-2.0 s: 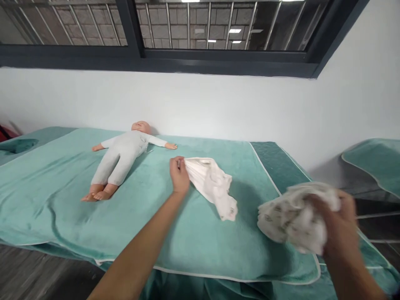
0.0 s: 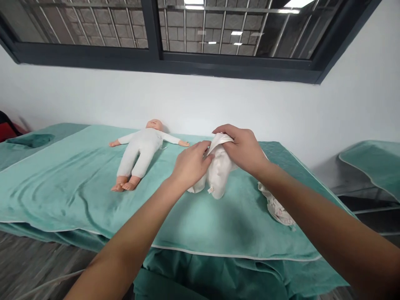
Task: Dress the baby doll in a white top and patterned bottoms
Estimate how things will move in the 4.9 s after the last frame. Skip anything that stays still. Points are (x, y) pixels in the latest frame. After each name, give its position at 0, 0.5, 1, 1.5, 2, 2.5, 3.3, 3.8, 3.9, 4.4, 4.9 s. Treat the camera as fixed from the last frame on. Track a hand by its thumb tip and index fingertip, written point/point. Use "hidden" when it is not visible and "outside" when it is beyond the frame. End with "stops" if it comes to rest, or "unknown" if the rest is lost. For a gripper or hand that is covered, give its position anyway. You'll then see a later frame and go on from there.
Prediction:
white baby top: (217, 167) (211, 163) (214, 189) (208, 192) (205, 176) (205, 174) stops
left hand: (209, 154)/(211, 148) (178, 144)/(184, 133) (171, 152)/(178, 149) (199, 172)/(196, 166) (198, 159)/(193, 150) (200, 158)/(195, 153) (200, 177)/(197, 168) (193, 192)/(194, 194) stops
right hand: (228, 141)/(213, 134) (255, 147)/(244, 143) (253, 162)/(245, 160) (212, 175)/(221, 169) (216, 163)/(220, 152) (212, 158)/(217, 153) (209, 185)/(210, 176) (225, 189)/(226, 194) (234, 179)/(234, 181) (244, 174)/(244, 168) (262, 157)/(262, 152)

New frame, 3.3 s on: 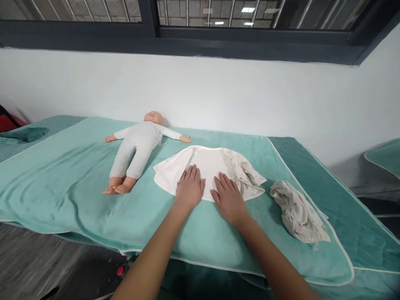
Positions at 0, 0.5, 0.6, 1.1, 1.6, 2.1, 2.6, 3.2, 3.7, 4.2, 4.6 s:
left hand: (203, 179)/(200, 169) (195, 198)/(195, 199) stops
right hand: (213, 189)/(215, 177) (232, 196)/(233, 201) (243, 185)/(243, 186) (254, 177)/(255, 169) (277, 157)/(276, 151) (246, 163)/(245, 160) (240, 175)/(232, 167) (244, 163)/(244, 163) (255, 173)/(257, 169) (229, 170)/(230, 162) (239, 153)/(240, 152)

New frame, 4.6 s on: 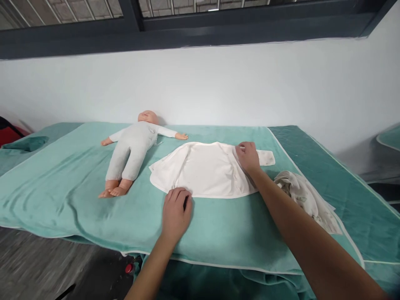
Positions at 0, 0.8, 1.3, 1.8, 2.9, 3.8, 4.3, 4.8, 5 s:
baby doll: (137, 138) (137, 138) (137, 138) (137, 138) (137, 138) (137, 138) (137, 138) (138, 137) (146, 136)
left hand: (188, 197)/(192, 195) (168, 186)/(170, 182) (153, 166)/(156, 162) (162, 166)/(166, 166) (177, 180)/(174, 189) (166, 174)/(168, 183) (116, 154)/(115, 148) (125, 138)/(133, 140) (131, 137)/(138, 138)
right hand: (237, 147)/(237, 145) (242, 153)/(247, 148) (213, 150)/(218, 140) (186, 159)/(185, 152) (177, 156)/(182, 148) (208, 162)/(217, 153) (166, 138)/(171, 132) (143, 118)/(151, 118) (152, 116)/(163, 116)

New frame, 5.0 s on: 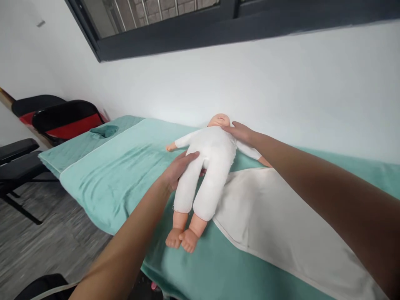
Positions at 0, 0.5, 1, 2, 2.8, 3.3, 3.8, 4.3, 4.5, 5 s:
baby doll: (211, 150) (316, 203) (326, 211) (349, 228) (352, 227) (352, 227) (327, 210) (312, 208) (305, 211) (309, 210)
white baby top: (288, 225) (288, 225) (288, 225) (260, 219) (260, 214) (261, 214) (250, 211) (255, 205) (257, 198) (316, 210)
left hand: (200, 152)/(203, 152) (333, 233)/(299, 201) unknown
right hand: (221, 126)/(229, 125) (323, 156)/(323, 145) (287, 173)/(282, 160) (262, 187)/(270, 183) (318, 173)/(309, 167) (384, 199)/(382, 205) (361, 200)/(364, 191) (354, 210)/(346, 188) (341, 213)/(333, 188) (339, 211)/(328, 185)

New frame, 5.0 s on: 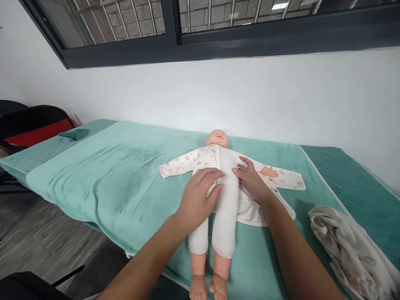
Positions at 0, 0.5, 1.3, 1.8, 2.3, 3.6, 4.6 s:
white baby top: (204, 161) (204, 172) (204, 175) (204, 175) (204, 175) (206, 175) (201, 176)
left hand: (222, 187)/(227, 178) (191, 194)/(192, 191) (163, 168)/(164, 159) (165, 170)/(170, 156) (164, 169)/(167, 158) (158, 169)/(164, 163) (192, 155)/(198, 147)
right hand: (233, 167)/(239, 156) (233, 168)/(239, 156) (233, 168)/(238, 157) (232, 167)/(238, 157) (236, 162)/(236, 163) (272, 168)/(271, 167) (262, 171)/(261, 166)

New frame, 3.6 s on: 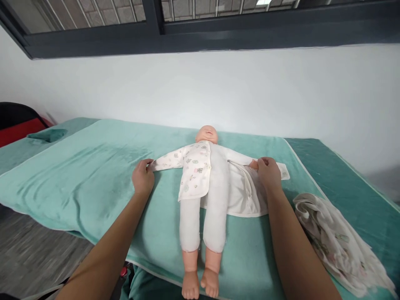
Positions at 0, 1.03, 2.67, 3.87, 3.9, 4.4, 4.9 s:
white baby top: (196, 171) (193, 172) (230, 170) (208, 172) stops
left hand: (147, 168)/(153, 161) (181, 152)/(187, 143) (226, 155)/(227, 151) (196, 141)/(200, 137) (193, 143)/(197, 139) (156, 165)/(155, 158) (156, 169)/(162, 164)
right hand: (260, 160)/(259, 159) (251, 164)/(250, 160) (227, 180)/(227, 149) (231, 170)/(227, 163) (232, 168)/(230, 159) (224, 171)/(220, 161) (239, 164)/(241, 170)

